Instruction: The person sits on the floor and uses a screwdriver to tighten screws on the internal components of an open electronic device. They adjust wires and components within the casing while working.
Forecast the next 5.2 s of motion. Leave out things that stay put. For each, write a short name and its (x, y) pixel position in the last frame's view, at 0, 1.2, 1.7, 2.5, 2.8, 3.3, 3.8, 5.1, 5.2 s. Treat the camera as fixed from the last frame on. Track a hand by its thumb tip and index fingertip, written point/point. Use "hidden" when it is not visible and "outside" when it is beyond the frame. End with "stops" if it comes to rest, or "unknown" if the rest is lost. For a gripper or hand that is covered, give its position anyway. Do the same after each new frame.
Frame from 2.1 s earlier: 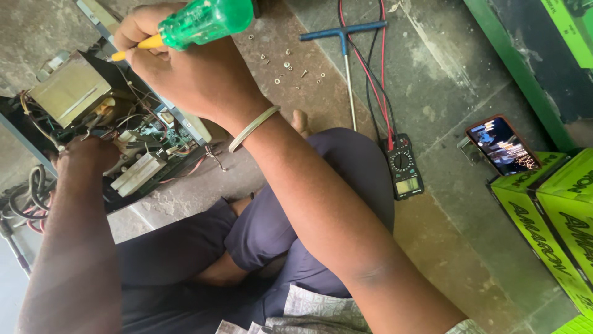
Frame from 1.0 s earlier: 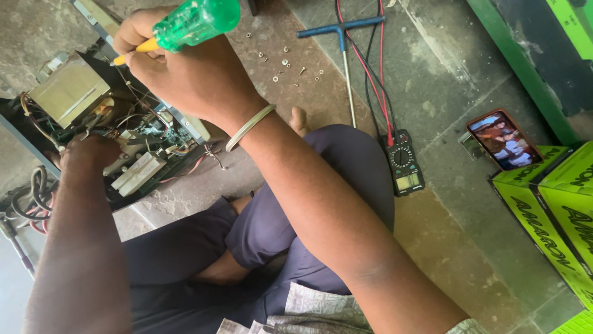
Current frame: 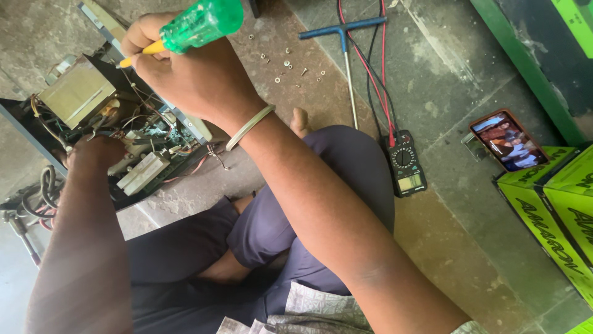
green-handled screwdriver with yellow shaft: (180, 34) (178, 31) (179, 33) (176, 30) (173, 32) (172, 30) (171, 30) stops
left hand: (125, 145)/(115, 138) (115, 142)/(105, 139) (121, 145)/(107, 143) (126, 142)/(108, 144) (123, 140)/(110, 142) (123, 143)/(109, 145) (122, 143)/(105, 148) (120, 143)/(109, 149) (121, 145)/(111, 150)

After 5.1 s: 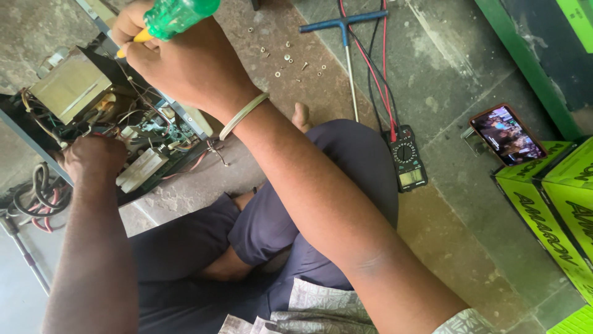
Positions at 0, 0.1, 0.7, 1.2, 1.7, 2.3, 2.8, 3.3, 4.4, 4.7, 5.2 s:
thick red device wire: (98, 135) (99, 136) (110, 139) (112, 140) (112, 139) (108, 136) (108, 136) (114, 133) hidden hidden hidden
left hand: (114, 140)/(103, 146) (115, 142)/(105, 148) (111, 145)/(104, 150) (117, 149)/(107, 148) (114, 151)/(106, 148) (114, 140)/(107, 141) (118, 133)/(108, 133) (112, 129)/(102, 126) unknown
right hand: (122, 47)/(128, 40) (123, 47)/(128, 40) (124, 48)/(128, 41) (129, 49)/(132, 42) stops

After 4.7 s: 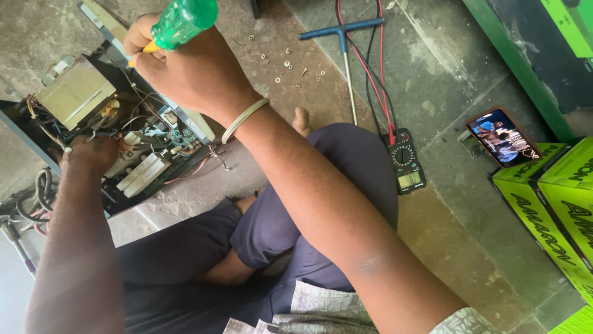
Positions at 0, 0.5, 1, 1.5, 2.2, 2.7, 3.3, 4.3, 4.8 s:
green-handled screwdriver with yellow shaft: (170, 32) (167, 33) (168, 34) (169, 33) (169, 34) (169, 36) (168, 36) (170, 28) outside
thick red device wire: hidden hidden (114, 136) (114, 143) (114, 144) (113, 144) (114, 143) (105, 140) (74, 140)
right hand: (139, 58)/(138, 52) (138, 58)/(136, 51) (138, 59)/(137, 52) (141, 56)/(139, 51) (140, 60)/(139, 53) (140, 61)/(140, 55) (140, 58)/(139, 54) (130, 49)/(130, 36) (158, 59)/(166, 51)

